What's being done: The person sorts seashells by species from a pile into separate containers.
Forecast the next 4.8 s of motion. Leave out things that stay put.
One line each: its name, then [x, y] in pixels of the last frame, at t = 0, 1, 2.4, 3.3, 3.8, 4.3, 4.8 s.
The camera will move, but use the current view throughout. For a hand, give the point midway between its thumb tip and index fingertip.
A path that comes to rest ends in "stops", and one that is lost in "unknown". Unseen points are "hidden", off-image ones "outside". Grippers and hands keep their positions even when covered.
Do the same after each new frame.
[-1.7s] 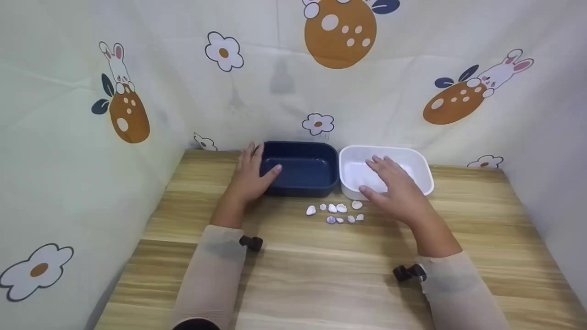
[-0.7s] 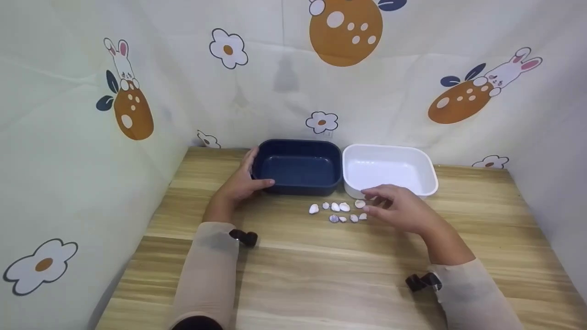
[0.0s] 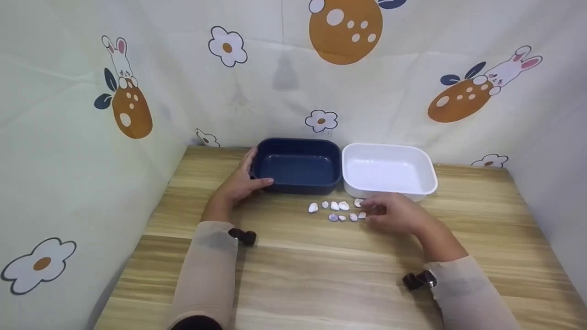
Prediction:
small pale seashell: [362, 215] [362, 216] [397, 174] hidden hidden hidden hidden
right hand: [361, 216] [358, 221] [393, 177] [375, 186] [360, 208] [356, 213] [356, 214]

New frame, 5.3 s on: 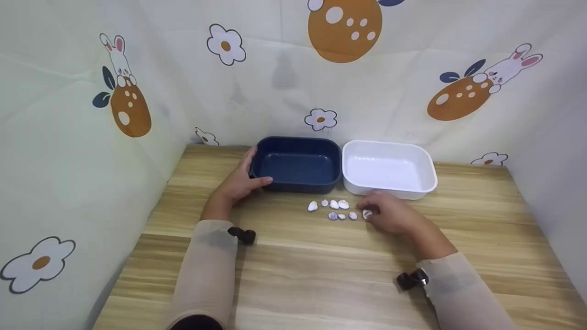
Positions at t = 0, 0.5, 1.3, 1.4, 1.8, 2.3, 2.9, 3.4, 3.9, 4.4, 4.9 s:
round cream seashell: [367, 214] [364, 214] [352, 187] [348, 182] [331, 168] [313, 182] stops
right hand: [359, 216] [362, 220] [347, 190] [344, 186] [327, 172] [314, 159] [320, 174] [345, 191] [348, 208] [348, 219] [349, 220]

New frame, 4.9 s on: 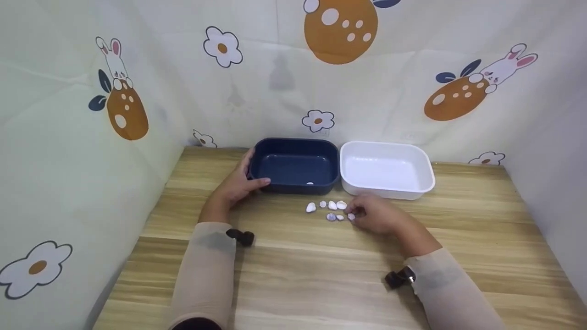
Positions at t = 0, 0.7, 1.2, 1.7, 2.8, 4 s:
small pinkish oval seashell: [351, 216] [360, 191] [380, 173] [384, 171] hidden [368, 185]
right hand: [347, 221] [355, 194] [375, 176] [379, 173] [341, 203] [336, 222]

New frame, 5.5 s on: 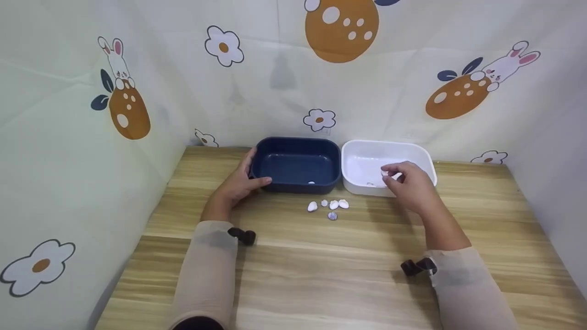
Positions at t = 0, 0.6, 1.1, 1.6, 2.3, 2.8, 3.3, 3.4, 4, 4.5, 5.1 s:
tiny white and brown seashell: [384, 173] [365, 178] stops
white oval seashell: [344, 204] [344, 204] [344, 204] [344, 204] [344, 203] [342, 207] [343, 204] [342, 203] [333, 185] [314, 166] [303, 169]
right hand: [381, 177] [383, 170] [356, 174] [343, 191] [343, 213] [340, 213] [341, 211] [340, 209] [330, 189] [311, 170] [301, 163]

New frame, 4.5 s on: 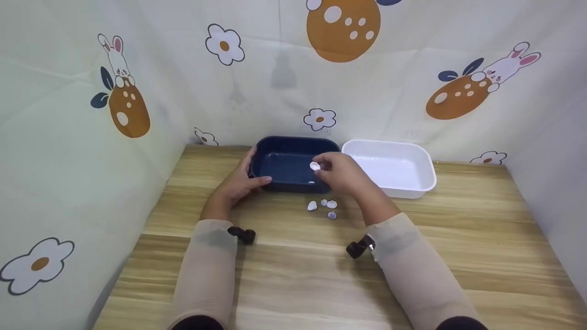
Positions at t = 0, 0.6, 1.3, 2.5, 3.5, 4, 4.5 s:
white oval seashell: [315, 166] [303, 169] [301, 180] stops
purple seashell: [332, 214] [332, 214] [332, 214] [332, 214] [333, 213] [346, 192] [378, 170]
right hand: [311, 170] [301, 162] [314, 181] [326, 216] [329, 218] [343, 196] [371, 174]

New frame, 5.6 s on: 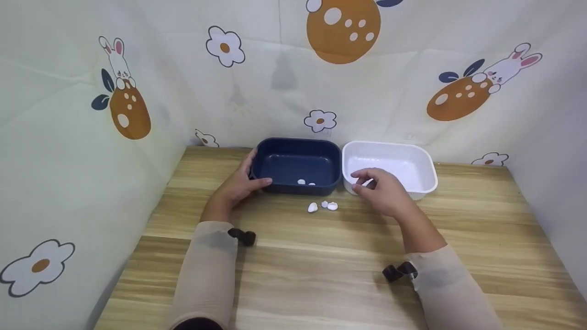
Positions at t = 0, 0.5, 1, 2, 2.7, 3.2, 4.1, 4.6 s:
white ridged seashell: [332, 206] [332, 206] [332, 206] [331, 208] [324, 196] [316, 174] [298, 180] [298, 180]
right hand: [349, 185] [332, 202] [328, 208] [328, 213] [322, 201] [314, 178] [313, 182] [318, 196]

